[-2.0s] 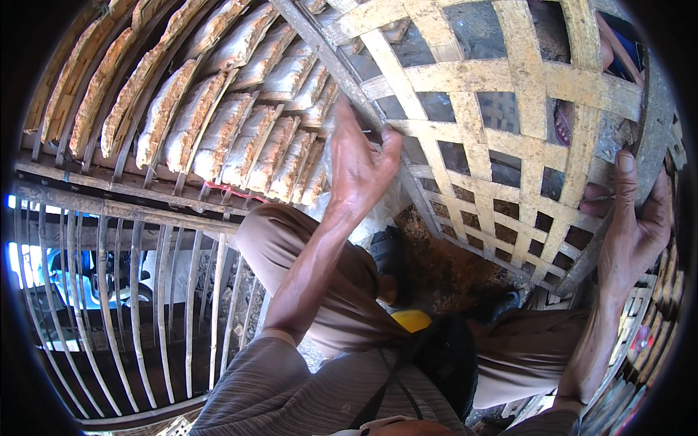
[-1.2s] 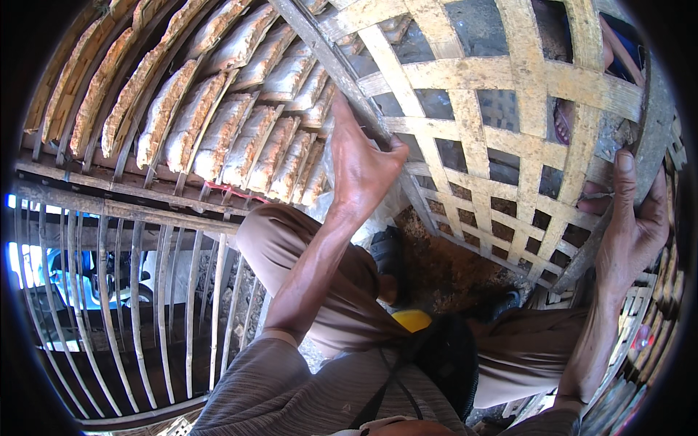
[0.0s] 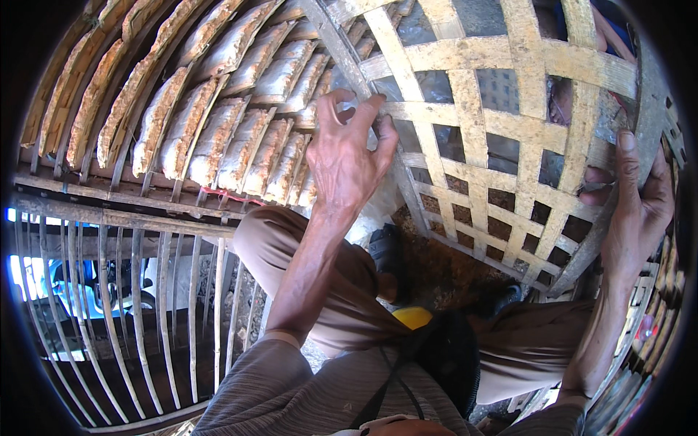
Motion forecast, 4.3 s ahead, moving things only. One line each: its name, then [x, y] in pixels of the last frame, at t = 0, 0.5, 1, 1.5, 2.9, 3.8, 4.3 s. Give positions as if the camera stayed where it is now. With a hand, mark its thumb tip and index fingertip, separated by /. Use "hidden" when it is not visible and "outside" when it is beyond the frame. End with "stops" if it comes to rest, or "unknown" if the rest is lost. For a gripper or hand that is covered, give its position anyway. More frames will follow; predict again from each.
woven bamboo lattice tray: [508, 96] [497, 105] [499, 105] [518, 96] [521, 116] [502, 65] [493, 69]
left hand: [382, 124]/[378, 100] [376, 123]/[376, 119] [388, 132]/[386, 128] [406, 136]/[400, 120] [423, 148]/[420, 133] [360, 103]/[389, 122] [331, 99]/[370, 128]
right hand: [617, 137]/[617, 124] [606, 142]/[610, 125] [609, 137]/[613, 124] [614, 128]/[621, 118] [641, 124]/[633, 114] [640, 124]/[617, 118] [637, 122]/[602, 117]

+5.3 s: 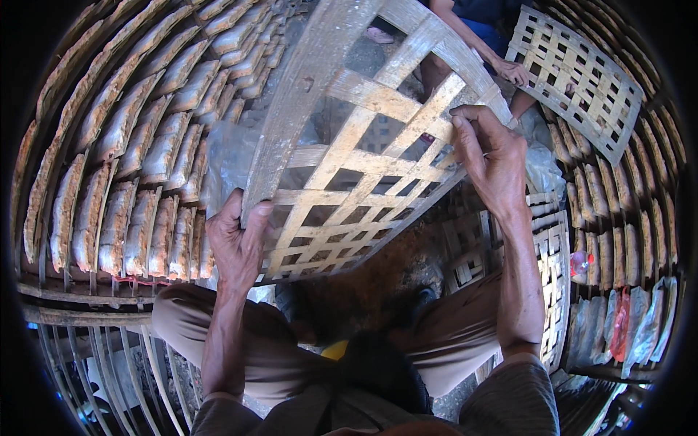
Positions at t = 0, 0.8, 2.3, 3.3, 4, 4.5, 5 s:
woven bamboo lattice tray: [365, 153] [366, 155] [338, 151] [307, 157] [308, 171] [298, 169] [300, 172]
left hand: [262, 200]/[265, 204] [257, 198]/[260, 209] [224, 179]/[242, 202] [195, 170]/[221, 193] [197, 174]/[222, 192] [173, 175]/[201, 188] [173, 176]/[201, 193]
right hand: [458, 126]/[458, 112] [471, 127]/[474, 119] [452, 125]/[447, 112] [409, 177]/[404, 171] [408, 162]/[409, 160] [405, 183]/[404, 143] [414, 204]/[401, 173]

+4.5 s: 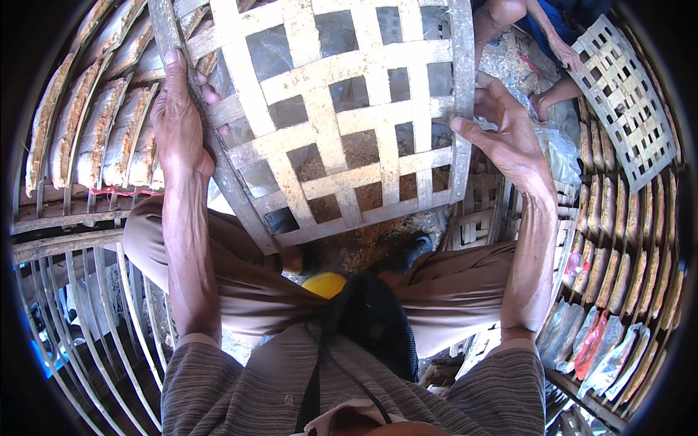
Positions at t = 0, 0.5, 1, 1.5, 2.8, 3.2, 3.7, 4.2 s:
woven bamboo lattice tray: [333, 71] [336, 73] [327, 72] [328, 67] [398, 44] [404, 60] stops
left hand: [173, 56]/[205, 76] [172, 55]/[204, 80] [157, 60]/[193, 76] [160, 57]/[196, 73] [219, 65]/[229, 58] [305, 99]/[306, 95] [509, 393]/[536, 353] [249, 133]/[242, 84]
right hand: [455, 119]/[463, 77] [459, 145]/[453, 107] [484, 116]/[466, 97] [465, 118]/[454, 92] [456, 66]/[459, 77] [434, 117]/[441, 110] [434, 180]/[436, 158] [511, 162]/[509, 142]

